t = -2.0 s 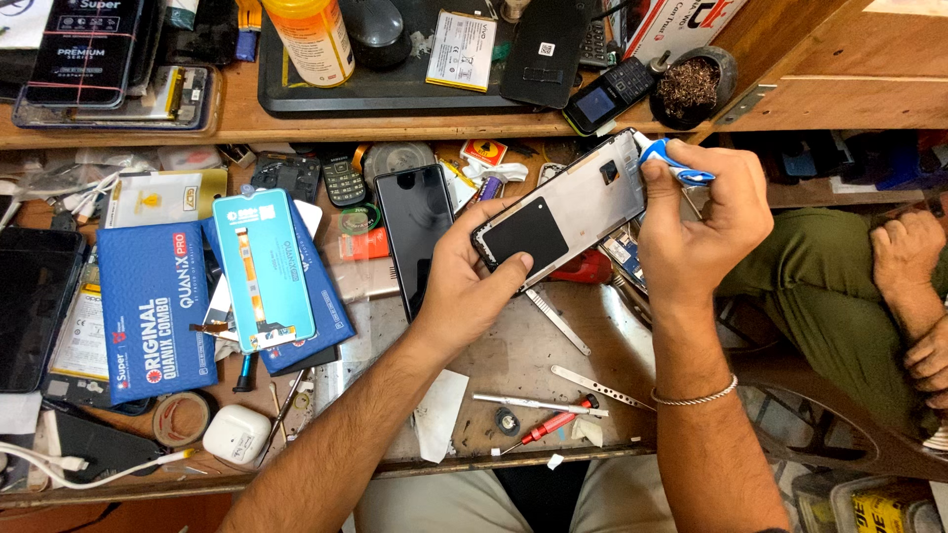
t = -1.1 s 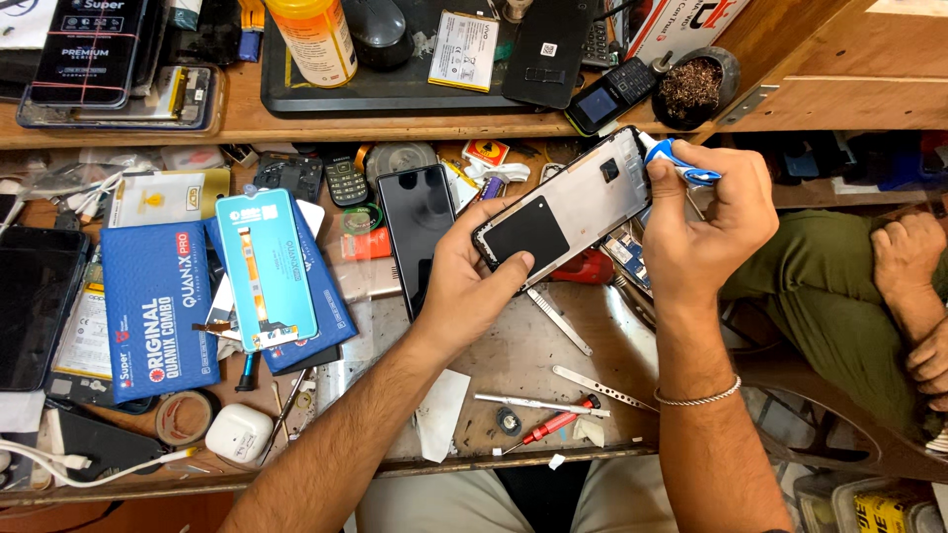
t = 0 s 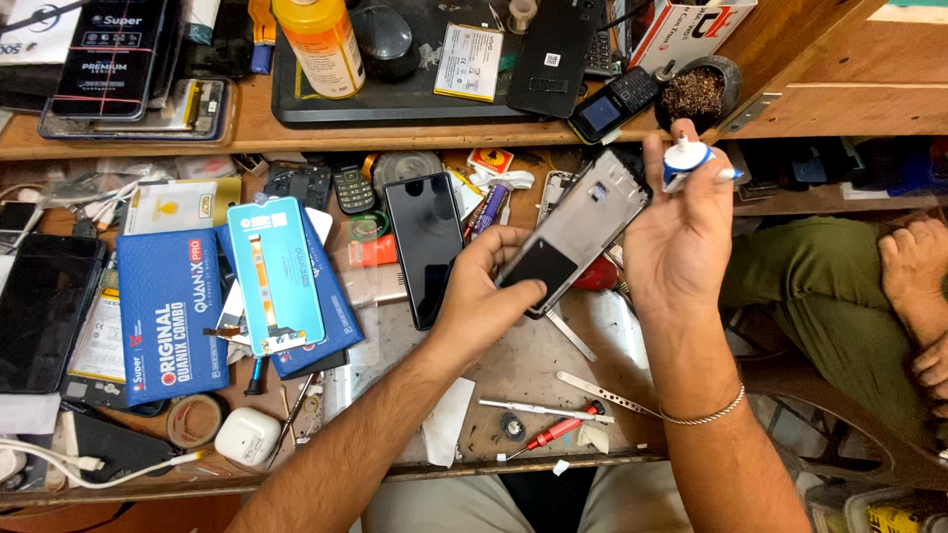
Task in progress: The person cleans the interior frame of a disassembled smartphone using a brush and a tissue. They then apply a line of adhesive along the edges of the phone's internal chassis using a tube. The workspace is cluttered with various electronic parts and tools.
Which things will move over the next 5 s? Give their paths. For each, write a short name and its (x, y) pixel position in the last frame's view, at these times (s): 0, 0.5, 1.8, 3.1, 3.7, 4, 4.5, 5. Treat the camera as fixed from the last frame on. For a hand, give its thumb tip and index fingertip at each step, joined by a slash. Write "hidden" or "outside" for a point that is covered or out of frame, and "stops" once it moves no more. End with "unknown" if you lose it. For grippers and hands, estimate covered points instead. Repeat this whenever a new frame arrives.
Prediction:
silver smartphone chassis with black patch: (575, 234) (538, 283) (533, 278) (534, 276) stops
blue and white glue tube: (693, 161) (588, 195) (531, 247) (540, 241) (547, 237) (547, 236) (540, 241) (556, 230)
left hand: (540, 286)/(536, 247) (545, 281)/(543, 249) (523, 255)/(527, 229) stops
right hand: (721, 167)/(704, 148) (601, 194)/(590, 184) (518, 250)/(532, 237) (527, 242)/(542, 228) (529, 238)/(546, 224) (532, 238)/(545, 225) (530, 242)/(540, 229) (540, 231)/(556, 215)

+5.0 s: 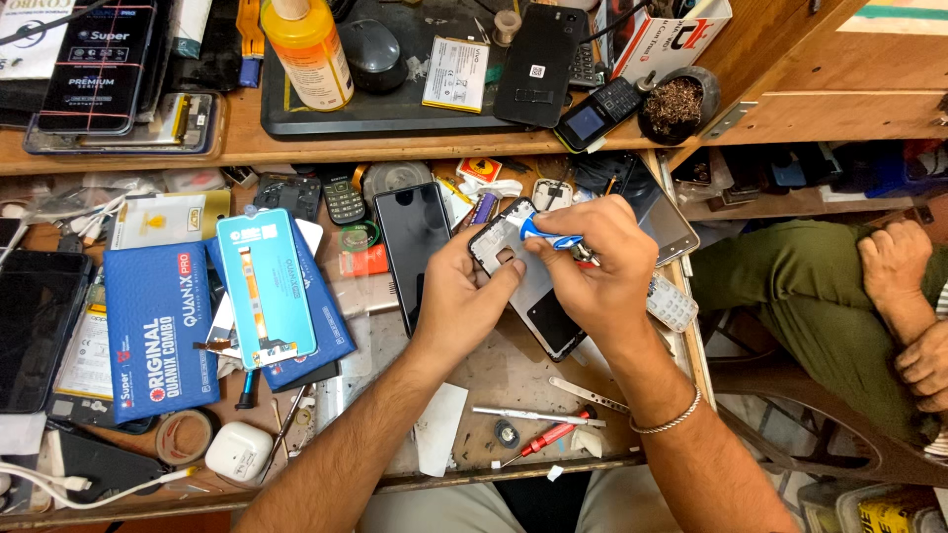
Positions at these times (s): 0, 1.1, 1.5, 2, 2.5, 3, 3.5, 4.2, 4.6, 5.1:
blue and white glue tube: (547, 237) (549, 235) (549, 234) (553, 230) (563, 222) stops
right hand: (531, 238)/(546, 223) (533, 236)/(548, 225) (534, 234)/(549, 221) (537, 231)/(552, 218) (547, 222)/(563, 208) (543, 225)/(562, 210) (544, 226)/(562, 212) (551, 220)/(565, 205) (545, 227)/(562, 210) (549, 220)/(565, 205)

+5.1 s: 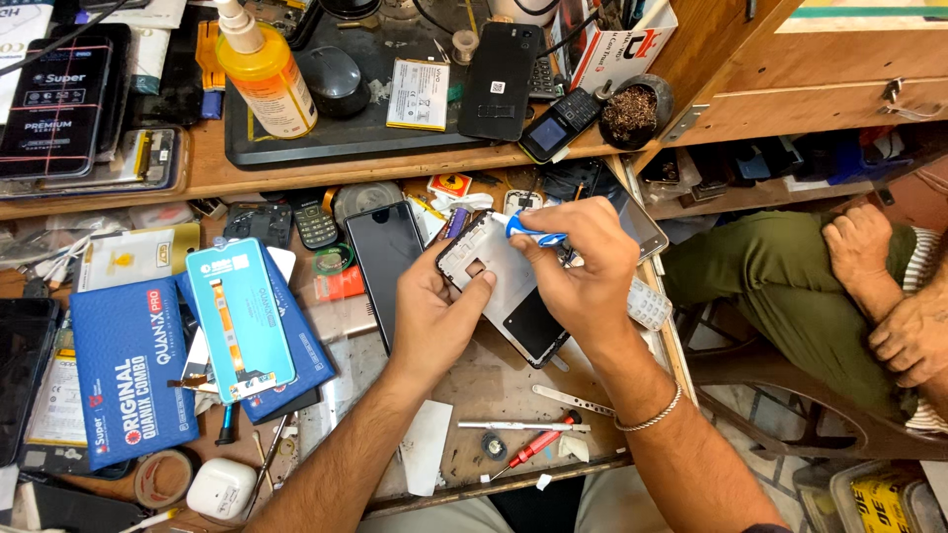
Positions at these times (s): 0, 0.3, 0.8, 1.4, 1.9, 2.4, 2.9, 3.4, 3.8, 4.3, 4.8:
silver smartphone chassis with black patch: (505, 289) (506, 290) (505, 289) (505, 289) (495, 268) (468, 242) (455, 239) (503, 245) (514, 251) (499, 240) (517, 238)
blue and white glue tube: (532, 234) (528, 238) (531, 236) (536, 234) (597, 208) (601, 199) (590, 209) (608, 191) (626, 185) (537, 247) (498, 269)
left hand: (489, 276)/(488, 248) (490, 276)/(488, 245) (490, 276)/(486, 243) (489, 275)/(484, 240) (476, 263)/(467, 234) (435, 248)/(414, 219) (419, 244)/(404, 223) (455, 264)/(462, 243) (461, 257)/(474, 241) (470, 256)/(476, 233) (481, 265)/(485, 235)
right hand: (515, 235)/(529, 220) (513, 237)/(526, 225) (517, 235)/(531, 223) (519, 233)/(533, 219) (626, 200)/(604, 194) (634, 186)/(608, 187) (622, 202)/(601, 188) (637, 184)/(611, 173) (657, 182)/(629, 171) (525, 250)/(533, 227) (488, 274)/(496, 251)

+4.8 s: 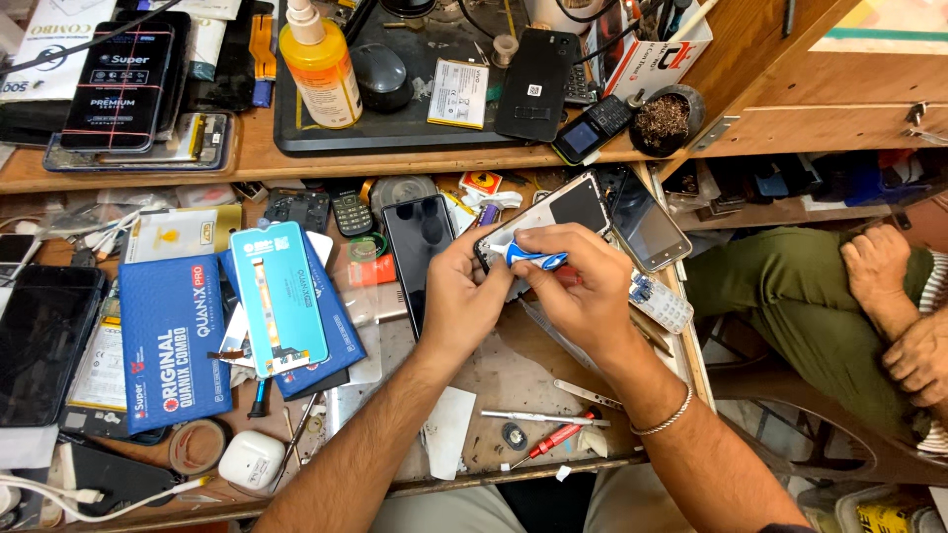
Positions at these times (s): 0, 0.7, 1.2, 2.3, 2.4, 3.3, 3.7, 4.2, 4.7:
right hand: (517, 261)/(526, 239) (518, 259)/(524, 240) (523, 259)/(529, 241) (535, 262)/(545, 246) (525, 264)/(531, 251) (526, 262)/(534, 244) (530, 259)/(540, 244) (530, 258)/(541, 242) (535, 255)/(546, 239)

